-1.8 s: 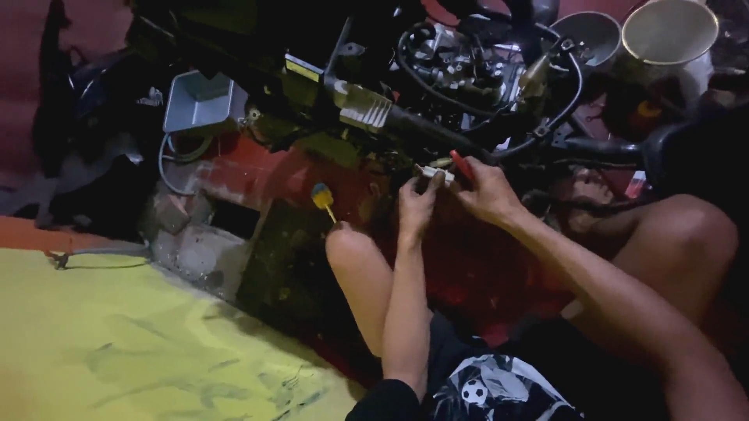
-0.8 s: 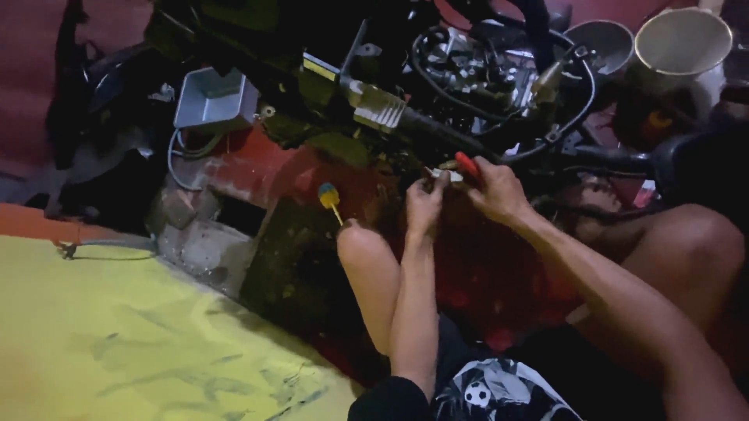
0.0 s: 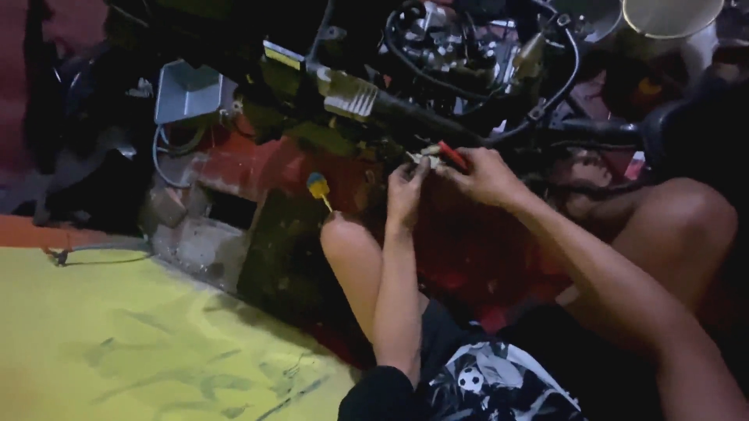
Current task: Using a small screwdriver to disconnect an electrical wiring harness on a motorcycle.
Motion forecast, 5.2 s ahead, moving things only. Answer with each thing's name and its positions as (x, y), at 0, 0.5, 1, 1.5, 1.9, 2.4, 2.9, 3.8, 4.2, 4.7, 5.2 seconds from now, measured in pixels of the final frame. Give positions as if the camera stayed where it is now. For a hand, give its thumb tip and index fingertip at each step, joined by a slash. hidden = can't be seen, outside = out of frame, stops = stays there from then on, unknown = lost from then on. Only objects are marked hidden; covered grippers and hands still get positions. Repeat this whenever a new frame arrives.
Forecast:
white wiring harness plug: (435, 164) (437, 164) (438, 165) (440, 162) (442, 164) (445, 164) (447, 164) (444, 162) (440, 162) (444, 156) (447, 154)
left hand: (435, 156)/(435, 163) (429, 159)/(433, 170) (435, 148)/(440, 166) (438, 152)/(440, 174) (445, 158)/(441, 173) (444, 157)/(442, 174) (451, 153)/(448, 166) (443, 152)/(442, 171) (438, 154)/(439, 173) (441, 148)/(439, 169) (440, 147)/(439, 165)
right hand: (439, 176)/(445, 173) (443, 191)/(448, 182) (440, 180)/(442, 173) (439, 177)/(448, 159) (443, 175)/(447, 159) (447, 175)/(450, 159) (447, 177)/(445, 162) (446, 175)/(447, 159) (451, 177)/(450, 157) (457, 167)/(457, 148) (456, 165)/(462, 146)

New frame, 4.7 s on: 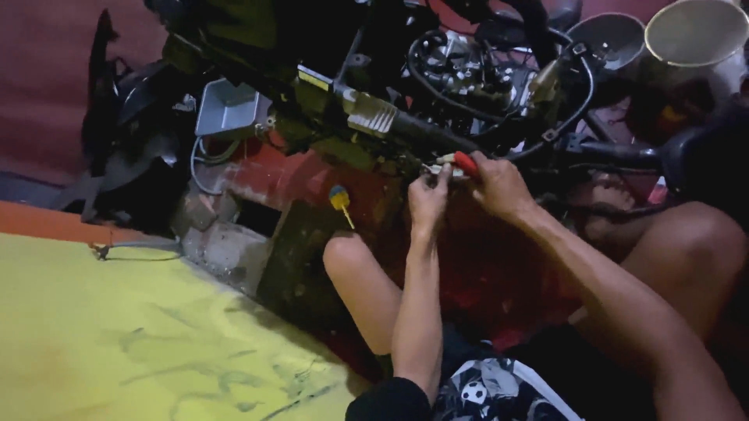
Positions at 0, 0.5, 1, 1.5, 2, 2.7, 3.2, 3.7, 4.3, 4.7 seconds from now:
red-handled brush: (467, 165) (470, 163) (468, 168) (476, 173) (472, 178) (467, 173) (462, 167) (460, 173) (448, 178) (448, 181)
left hand: (453, 164)/(452, 185) (453, 164)/(452, 181) (452, 167)/(452, 188) (449, 172)/(447, 195) (451, 171)/(450, 188) (454, 168)/(453, 185) (447, 163)/(449, 175) (449, 168)/(450, 179) (435, 169)/(448, 169) (427, 169)/(447, 170)
right hand: (469, 183)/(469, 165) (468, 181)/(474, 164) (469, 185)/(471, 167) (462, 196)/(466, 179) (457, 194)/(463, 174) (454, 189)/(456, 169) (459, 185)/(463, 168) (460, 187)/(465, 173) (458, 184)/(460, 175) (456, 189)/(458, 180)

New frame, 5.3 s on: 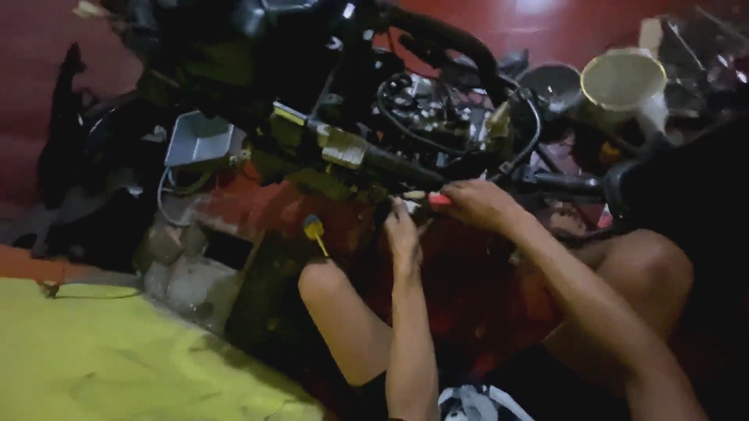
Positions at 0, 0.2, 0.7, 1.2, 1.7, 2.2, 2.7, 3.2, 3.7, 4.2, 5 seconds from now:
red-handled brush: (442, 200) (441, 206) (441, 206) (480, 183) (452, 214) (448, 223) (463, 214) (450, 222) (428, 226) (461, 211) (518, 186)
left hand: (397, 198)/(411, 203) (399, 202)/(411, 211) (396, 190)/(404, 193) (397, 192)/(405, 212) (397, 187)/(405, 225) (396, 188)/(411, 206) (396, 191)/(410, 223) (397, 196)/(413, 214) (394, 199)/(407, 228) (414, 231)/(409, 223) (461, 227)/(459, 206)
right hand: (444, 210)/(444, 199) (447, 224)/(444, 208) (451, 222)/(445, 206) (460, 188)/(456, 195) (439, 217)/(445, 221) (435, 217)/(449, 227) (443, 207)/(448, 214) (431, 216)/(443, 229) (435, 232)/(424, 206) (456, 238)/(450, 210) (525, 159)/(512, 173)

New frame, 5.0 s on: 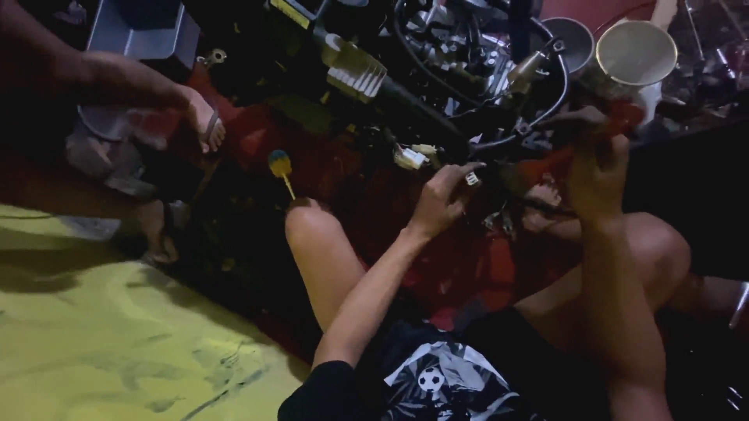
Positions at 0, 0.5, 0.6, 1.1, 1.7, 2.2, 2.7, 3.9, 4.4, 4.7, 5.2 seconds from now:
red-handled brush: (568, 152) (533, 186) (527, 179) (542, 160) (526, 171) (532, 168) (527, 176) (528, 163) (527, 165) (493, 188) (546, 167)
white wiring harness plug: (472, 179) (473, 179) (472, 177) (474, 177) (478, 182) (465, 179) (463, 185) (471, 183) (458, 181) (453, 179) (444, 176)
left hand: (473, 188)/(478, 164) (472, 195)/(473, 174) (471, 193)/(474, 172) (471, 198)/(478, 173) (481, 197)/(477, 183) (471, 197)/(471, 179) (471, 197)/(470, 177) (468, 198)/(470, 179) (452, 191)/(461, 175) (455, 192)/(461, 176) (446, 184)/(455, 165)
right hand: (587, 120)/(564, 135) (477, 175)/(490, 160) (483, 172)/(492, 172) (487, 172)/(498, 165) (480, 177)/(491, 165) (476, 188)/(481, 164) (473, 195)/(478, 174) (488, 149)/(500, 144) (484, 158)/(487, 161) (455, 189)/(461, 176) (522, 136)/(491, 156)

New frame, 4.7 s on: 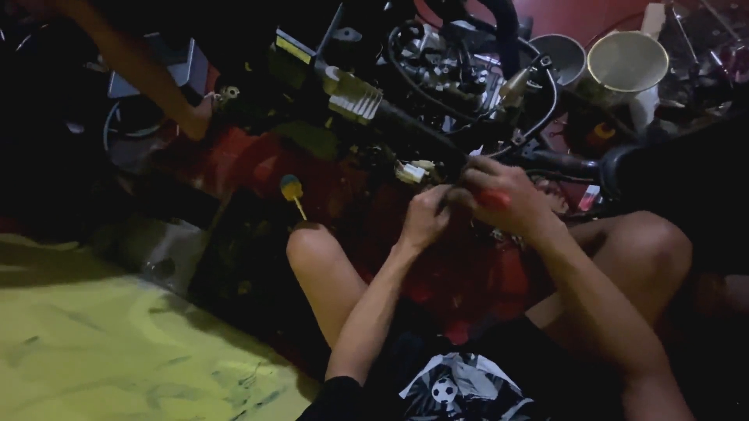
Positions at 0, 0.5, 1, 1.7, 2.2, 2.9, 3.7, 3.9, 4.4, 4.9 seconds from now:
red-handled brush: (487, 198) (533, 174) (521, 176) (446, 190) (443, 180) (438, 175) (442, 175) (444, 177) (435, 174) (433, 174)
white wiring harness plug: (453, 193) (442, 189) (448, 191) (429, 191) (431, 185) (429, 180) (430, 177) (430, 179) hidden hidden
left hand: (455, 205)/(460, 189) (445, 197)/(452, 178) (451, 199)/(461, 188) (435, 201)/(431, 192) (419, 173)/(418, 188) (421, 174)/(420, 190) (422, 163)/(426, 191) (424, 159)/(433, 189) (420, 167)/(430, 195) (423, 172)/(426, 198)
right hand: (451, 201)/(457, 188) (506, 148)/(482, 167) (482, 157)/(468, 170) (451, 213)/(444, 184) (446, 201)/(446, 193) (442, 194)/(444, 186) (441, 194)/(440, 181) (440, 193)/(442, 177) (441, 190)/(437, 169) (437, 185)/(435, 168)

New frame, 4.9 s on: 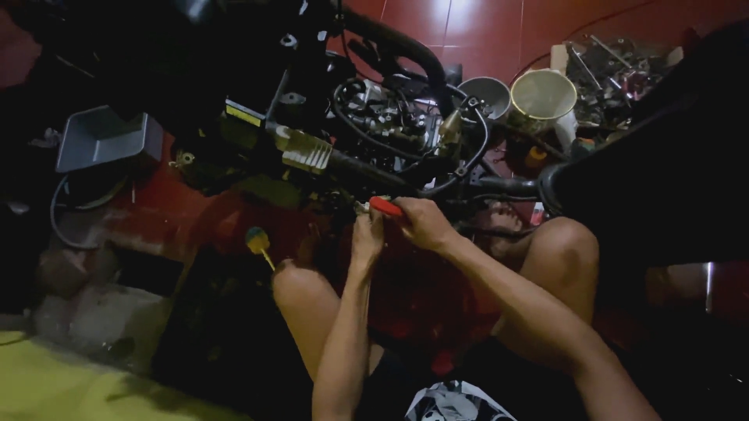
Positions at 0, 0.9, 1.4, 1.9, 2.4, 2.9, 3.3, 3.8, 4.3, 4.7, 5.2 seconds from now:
red-handled brush: (390, 209) (385, 206) (380, 217) (383, 217) (384, 212) (382, 213) (381, 211) (380, 208) (376, 206) (379, 214) (374, 222)
left hand: (380, 209)/(387, 232) (365, 210)/(364, 216) (365, 212)/(367, 213) (369, 217)/(371, 217) (366, 211)/(365, 212) (371, 216)/(367, 212) (369, 222)/(365, 211) (367, 224)/(367, 215) (365, 219)/(363, 214) (368, 215)/(367, 215) (374, 217)/(370, 219)
right hand: (395, 219)/(391, 203) (394, 217)/(395, 199) (384, 228)/(389, 214) (386, 231)/(391, 218) (381, 228)/(385, 231) (376, 229)/(385, 237) (374, 224)/(387, 236) (377, 223)/(392, 233) (369, 222)/(385, 233) (378, 230)/(385, 224) (387, 231)/(385, 215)

